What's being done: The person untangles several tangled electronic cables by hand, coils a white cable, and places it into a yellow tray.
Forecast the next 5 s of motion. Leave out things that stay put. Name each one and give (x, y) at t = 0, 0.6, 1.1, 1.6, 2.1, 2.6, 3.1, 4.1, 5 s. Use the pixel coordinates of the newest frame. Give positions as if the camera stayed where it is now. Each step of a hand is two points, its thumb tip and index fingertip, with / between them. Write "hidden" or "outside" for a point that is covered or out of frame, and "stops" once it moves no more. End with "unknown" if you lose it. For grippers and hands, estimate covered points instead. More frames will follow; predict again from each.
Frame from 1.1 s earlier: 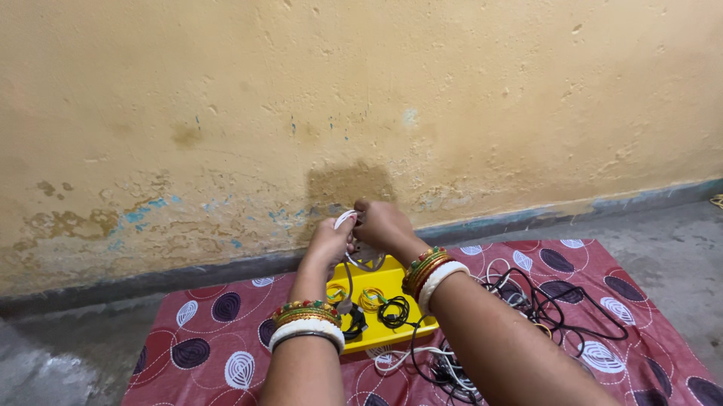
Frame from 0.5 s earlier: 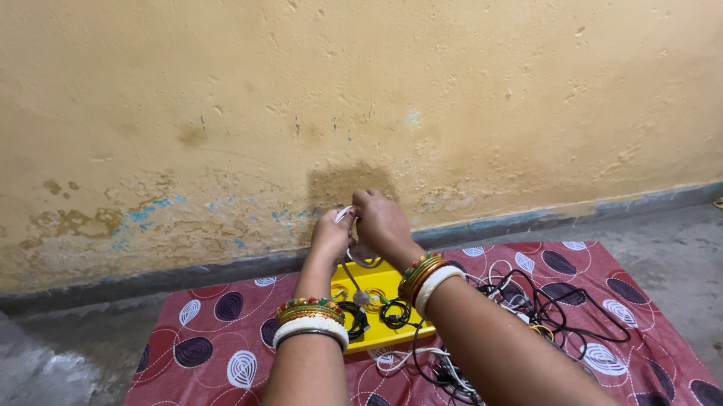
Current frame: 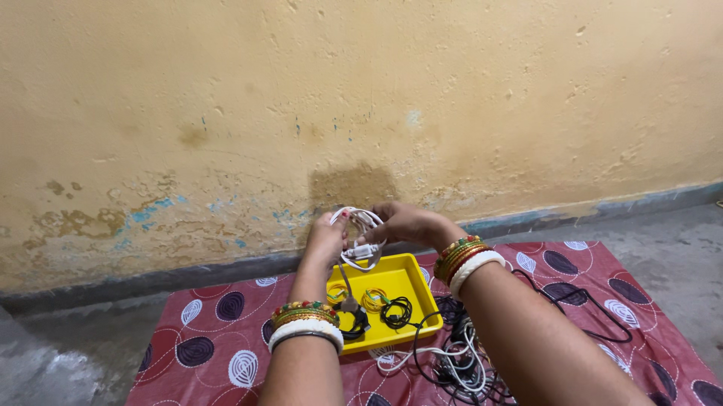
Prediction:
white coiled cable with plug: (358, 239) (353, 235) (341, 216) (337, 218) (318, 222) (327, 220) (350, 234) (357, 233) (355, 241)
left hand: (347, 211)/(352, 217) (340, 210)/(343, 214) (311, 200)/(323, 207) (309, 204)/(314, 211) (288, 217)/(290, 225) (309, 207)/(312, 207) (330, 201)/(335, 215) (343, 206)/(334, 198) (342, 212)/(332, 207)
right hand: (363, 241)/(360, 231) (362, 221)/(365, 221) (351, 279)/(348, 276) (367, 214)/(362, 217) (356, 205)/(365, 175) (340, 225)/(335, 213) (353, 234)/(346, 218) (355, 227)/(356, 224) (362, 239)/(359, 229)

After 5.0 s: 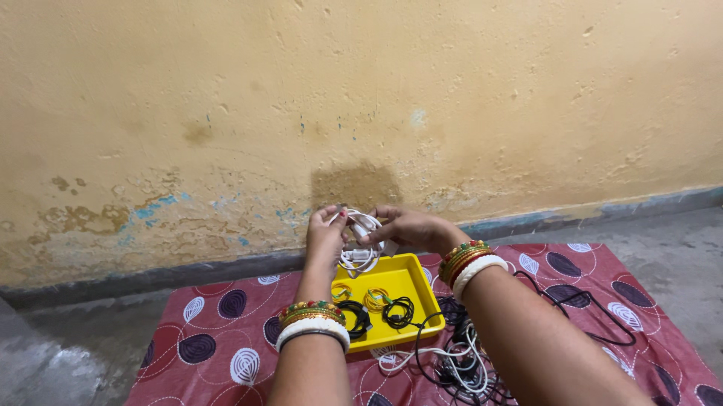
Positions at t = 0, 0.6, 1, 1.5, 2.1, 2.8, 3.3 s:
white coiled cable with plug: (358, 240) (359, 233) (360, 240) (362, 244) (384, 265) (393, 288) (391, 299)
left hand: (346, 211)/(336, 207) (352, 207)/(341, 200) (348, 220)/(337, 222) (345, 246)/(351, 247) (370, 266)/(374, 269) (380, 289)/(371, 282) (381, 302)/(366, 294)
right hand: (365, 239)/(362, 228) (360, 232)/(366, 226) (368, 238)/(376, 243) (373, 239)/(377, 248) (396, 259)/(396, 263) (402, 283)/(406, 280) (401, 298)/(409, 294)

